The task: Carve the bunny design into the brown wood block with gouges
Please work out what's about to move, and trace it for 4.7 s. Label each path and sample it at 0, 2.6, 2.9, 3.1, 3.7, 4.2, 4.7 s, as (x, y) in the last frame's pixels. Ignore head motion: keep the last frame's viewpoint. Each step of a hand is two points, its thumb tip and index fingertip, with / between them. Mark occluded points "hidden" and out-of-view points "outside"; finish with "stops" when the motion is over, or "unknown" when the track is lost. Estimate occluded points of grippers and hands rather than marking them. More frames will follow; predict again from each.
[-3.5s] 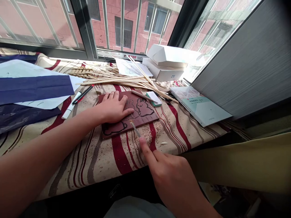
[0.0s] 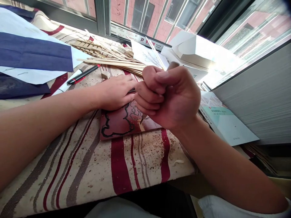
wooden-handled carving knife: (163, 88) (170, 102) (164, 117) (165, 124) (175, 113) (174, 111) (172, 127)
right hand: (144, 69)/(168, 92) (148, 82)/(170, 110) (136, 100)/(160, 128) (137, 99)/(162, 127) (158, 76)/(178, 119) (163, 70)/(177, 114) (145, 87)/(168, 137)

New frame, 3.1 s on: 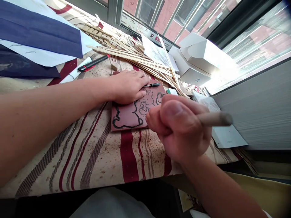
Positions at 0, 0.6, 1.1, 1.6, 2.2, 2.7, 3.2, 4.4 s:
wooden-handled carving knife: (184, 120) (193, 111) (190, 109) (190, 123) (185, 140) (201, 131) (197, 127) (186, 150)
left hand: (144, 94)/(149, 81) (146, 94)/(148, 84) (147, 94)/(149, 84) (146, 92)/(148, 83) (146, 94)/(149, 83) (147, 95)/(150, 83) (152, 94)/(148, 84) (145, 94)/(143, 84)
right hand: (159, 93)/(179, 122) (182, 74)/(195, 116) (185, 69)/(193, 112) (172, 83)/(184, 132) (208, 106)/(191, 141) (214, 83)/(199, 134) (206, 83)/(199, 129) (159, 130)/(169, 148)

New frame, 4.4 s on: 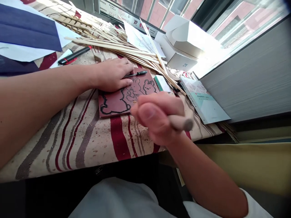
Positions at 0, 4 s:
wooden-handled carving knife: (161, 118) (144, 82)
right hand: (135, 103)/(150, 121) (137, 46)/(145, 73)

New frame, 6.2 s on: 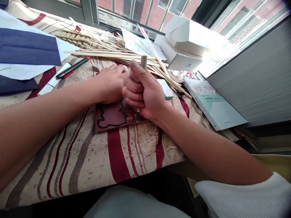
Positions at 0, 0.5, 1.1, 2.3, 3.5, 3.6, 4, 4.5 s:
wooden-handled carving knife: (140, 88) (144, 91) (144, 92) (144, 90) (148, 91) (145, 91) (141, 92) (148, 92)
right hand: (124, 44)/(139, 81) (138, 58)/(144, 80) (137, 67)/(142, 78) (137, 54)/(145, 83) (140, 60)/(148, 81) (138, 61)/(146, 81) (126, 61)/(139, 79) (141, 64)/(148, 81)

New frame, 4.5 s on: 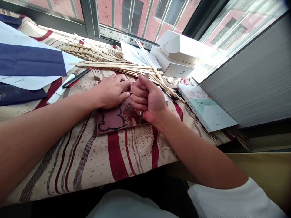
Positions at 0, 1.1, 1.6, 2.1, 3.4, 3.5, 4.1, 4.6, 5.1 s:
black-handled metal gouge: hidden hidden (138, 95) (154, 106) (140, 140) (137, 134) (142, 142) stops
wooden-handled carving knife: (143, 99) (138, 99) (156, 102) stops
left hand: (128, 93)/(127, 89) (128, 93)/(128, 89) (127, 90)/(124, 91) (140, 99)/(138, 101) (129, 96)/(129, 90) stops
right hand: (137, 75)/(142, 90) (138, 64)/(144, 90) (157, 89)/(156, 85) (156, 111)/(146, 103) (149, 164)/(139, 143) (148, 162)/(139, 143) (149, 164)/(140, 146) (151, 163)/(141, 145) (152, 160)/(142, 145)

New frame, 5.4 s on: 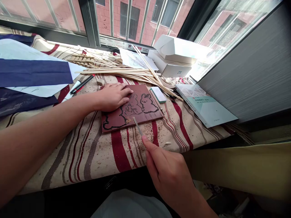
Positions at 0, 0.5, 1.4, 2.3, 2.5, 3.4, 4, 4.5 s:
black-handled metal gouge: (141, 134) (141, 143) (141, 134) (143, 136) (143, 141) (143, 140) (144, 142) (143, 139)
right hand: (152, 154)/(143, 142) (149, 161)/(141, 146) (153, 156)/(144, 143) (154, 155)/(144, 142) (151, 157)/(142, 144) (153, 160)/(143, 144) (154, 159)/(143, 144) (156, 159)/(144, 145)

